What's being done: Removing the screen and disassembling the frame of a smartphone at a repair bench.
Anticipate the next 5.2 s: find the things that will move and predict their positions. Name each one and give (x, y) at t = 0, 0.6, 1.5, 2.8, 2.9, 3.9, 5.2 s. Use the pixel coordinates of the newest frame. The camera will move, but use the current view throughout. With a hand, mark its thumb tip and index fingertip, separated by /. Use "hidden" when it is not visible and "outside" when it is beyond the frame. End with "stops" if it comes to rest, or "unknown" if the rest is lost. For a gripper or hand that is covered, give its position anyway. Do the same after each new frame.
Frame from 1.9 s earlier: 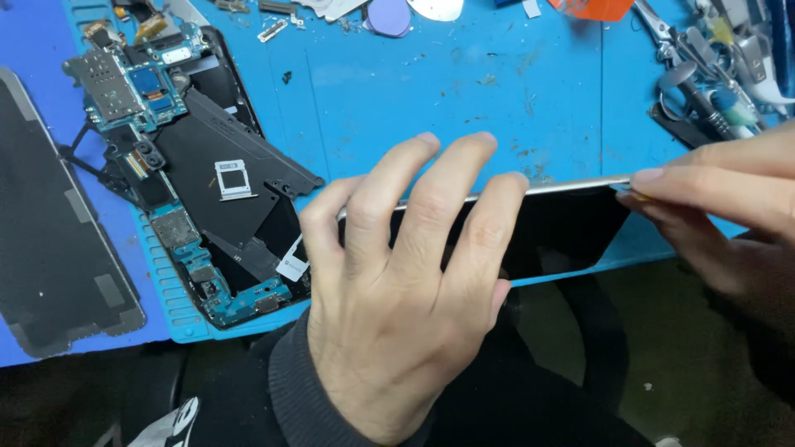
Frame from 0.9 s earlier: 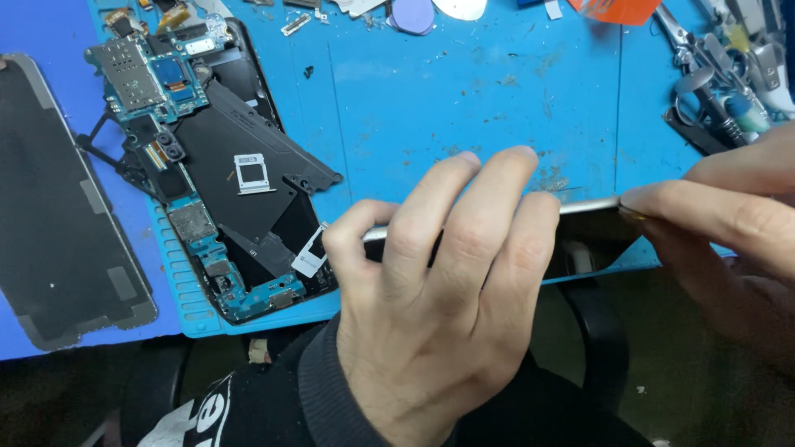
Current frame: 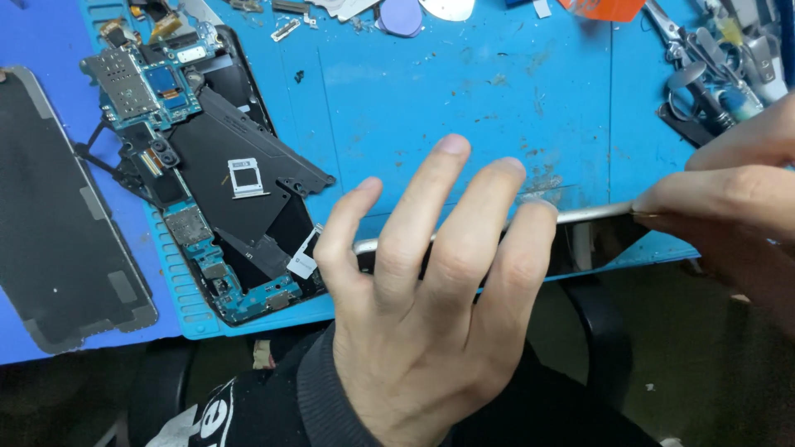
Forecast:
black-screen smartphone with gold frame: (503, 251) (505, 256) (511, 253) (518, 249) (519, 249) (497, 243) (701, 210)
razor blade with yellow tape: (641, 215) (611, 220) (640, 208) (630, 190) (629, 188) (519, 198) (660, 125)
left hand: (529, 218)/(540, 197) (530, 221)/(540, 201) (548, 217)/(581, 166) (566, 184)/(588, 151) (566, 189)/(592, 152) (549, 217)/(563, 190) unknown
right hand: (653, 232)/(630, 206) (637, 228)/(627, 212) (649, 213)/(639, 202) (640, 207)/(627, 194) (638, 204)/(621, 192) (586, 206)/(580, 192) (613, 155)/(634, 116)

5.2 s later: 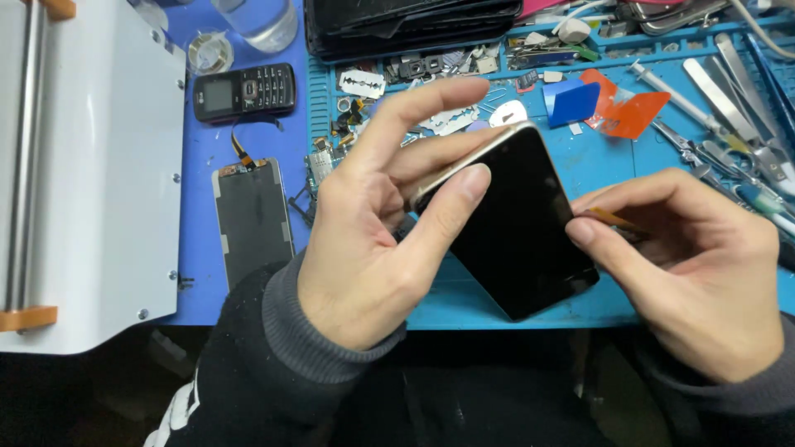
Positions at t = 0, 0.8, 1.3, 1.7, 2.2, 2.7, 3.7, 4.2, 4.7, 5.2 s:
black-screen smartphone with gold frame: (507, 223) (632, 221) (621, 228) (627, 239) (628, 250) (634, 255) (643, 256) (647, 260) (655, 263) (646, 263)
razor blade with yellow tape: (609, 219) (645, 245) (664, 217) (682, 194) (703, 171) (690, 201) (712, 208) (715, 210) (703, 216) (687, 214)
left hand: (476, 188)/(478, 98) (618, 166)/(619, 145) (615, 159)/(619, 138) (634, 172)/(645, 150) (641, 184)/(653, 167) (640, 210)/(661, 185) (637, 235)/(663, 210) (644, 244)/(672, 220) (666, 238)/(693, 211) (667, 226)/(701, 206)
right hand: (581, 237)/(590, 213) (621, 258)/(643, 244) (628, 221)/(652, 218) (645, 195)/(670, 191) (659, 170)/(687, 165) (648, 211)/(693, 186) (680, 214)/(714, 206) (688, 209)/(719, 195) (711, 229)/(696, 212) (698, 218)/(685, 193)

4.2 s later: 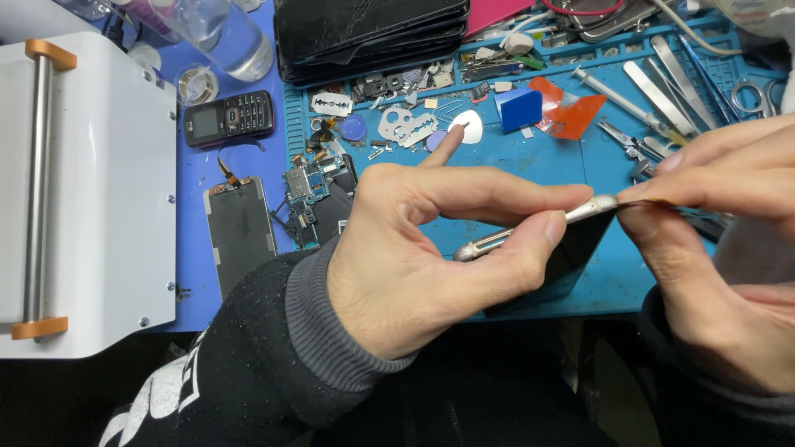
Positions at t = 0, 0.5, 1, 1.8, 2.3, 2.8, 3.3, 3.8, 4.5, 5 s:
black-screen smartphone with gold frame: (549, 258) (554, 262) (544, 261) (540, 267) (539, 265) (462, 248) (419, 242) (421, 237) (422, 248) (413, 269)
razor blade with yellow tape: (646, 204) (645, 210) (628, 209) (622, 222) (621, 224) (452, 156) (333, 158) (357, 141) (326, 170) (303, 211)
left hand: (546, 243)/(568, 219) (557, 237)/(586, 209) (556, 225)/(589, 204) (554, 223)/(590, 211) (543, 218)/(582, 209) (401, 191)/(422, 162) (348, 233)/(334, 162) (366, 220)/(354, 152) (374, 256)/(370, 181) (331, 240)/(328, 175)
right hand: (624, 205)/(646, 189) (657, 222)/(635, 207) (642, 212)/(619, 188) (632, 228)/(620, 208) (637, 240)/(614, 196) (544, 289)/(530, 201) (499, 292)/(489, 249) (510, 273)/(491, 232) outside outside

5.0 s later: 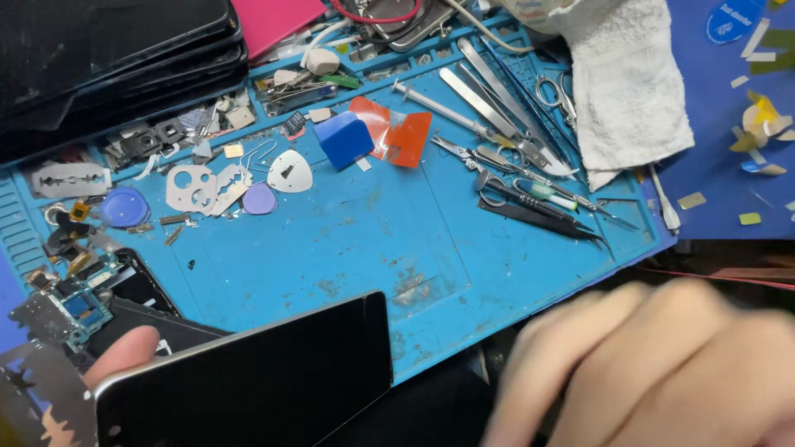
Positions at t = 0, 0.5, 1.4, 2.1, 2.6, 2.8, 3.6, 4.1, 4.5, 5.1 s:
black-screen smartphone with gold frame: (255, 385) (256, 380) (274, 389) (273, 417) (282, 427) (272, 432) outside outside outside outside
razor blade with yellow tape: (43, 397) (39, 416) (112, 388) (101, 381) (114, 379) (100, 392) (62, 429) outside outside outside
thin black plastic pry strip: hidden hidden (580, 69) (596, 69) (525, 254) (491, 276) (375, 322) (397, 295) (412, 288) hidden
left hand: (114, 413)/(78, 321) (178, 345)/(156, 299) outside/(170, 353) outside/(159, 368) outside/(178, 366) outside/(157, 371) outside/(134, 387) outside outside unknown

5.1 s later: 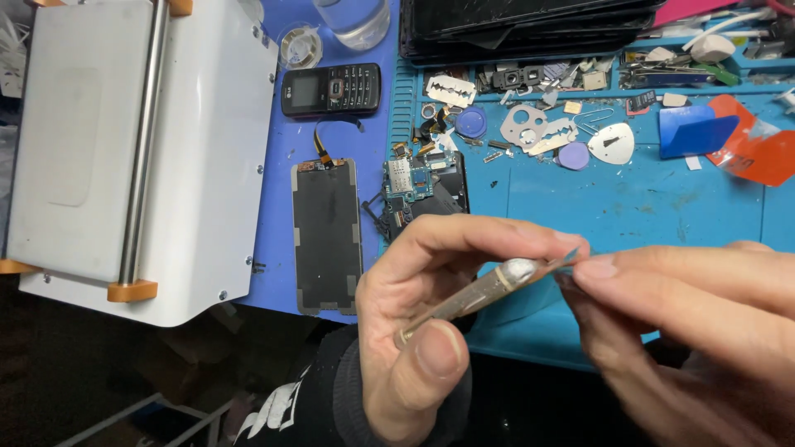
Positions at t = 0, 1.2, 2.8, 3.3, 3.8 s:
black-screen smartphone with gold frame: (484, 294) (532, 309) (542, 296) (548, 295) (537, 295)
razor blade with yellow tape: (534, 276) (587, 300) (625, 267) (631, 267) (616, 268)
left hand: (452, 340)/(516, 243) (505, 328)/(562, 258) (527, 333)/(585, 257) (530, 330)/(588, 261) (517, 330)/(575, 259)

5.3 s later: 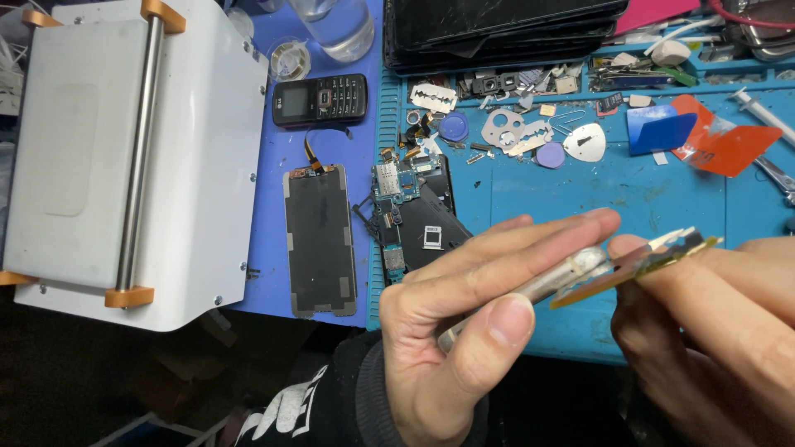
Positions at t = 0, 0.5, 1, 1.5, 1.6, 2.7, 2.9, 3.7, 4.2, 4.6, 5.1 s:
black-screen smartphone with gold frame: (540, 288) (546, 288) (545, 289) (547, 286) (548, 286) (540, 270) (536, 263) (524, 252) (527, 256) (517, 255) (504, 256)
razor blade with yellow tape: (634, 268) (648, 263) (647, 266) (648, 261) (645, 260) (617, 242) (611, 224) (465, 192) (486, 203) (489, 210) (534, 227)
left hand: (531, 323)/(590, 248) (546, 323)/(601, 249) (544, 324)/(604, 248) (547, 322)/(604, 248) (547, 320)/(603, 248) (534, 303)/(584, 235) (527, 291)/(576, 228) (441, 249)/(480, 188) (454, 254)/(493, 189) (451, 257)/(490, 190) (487, 261)/(543, 213)

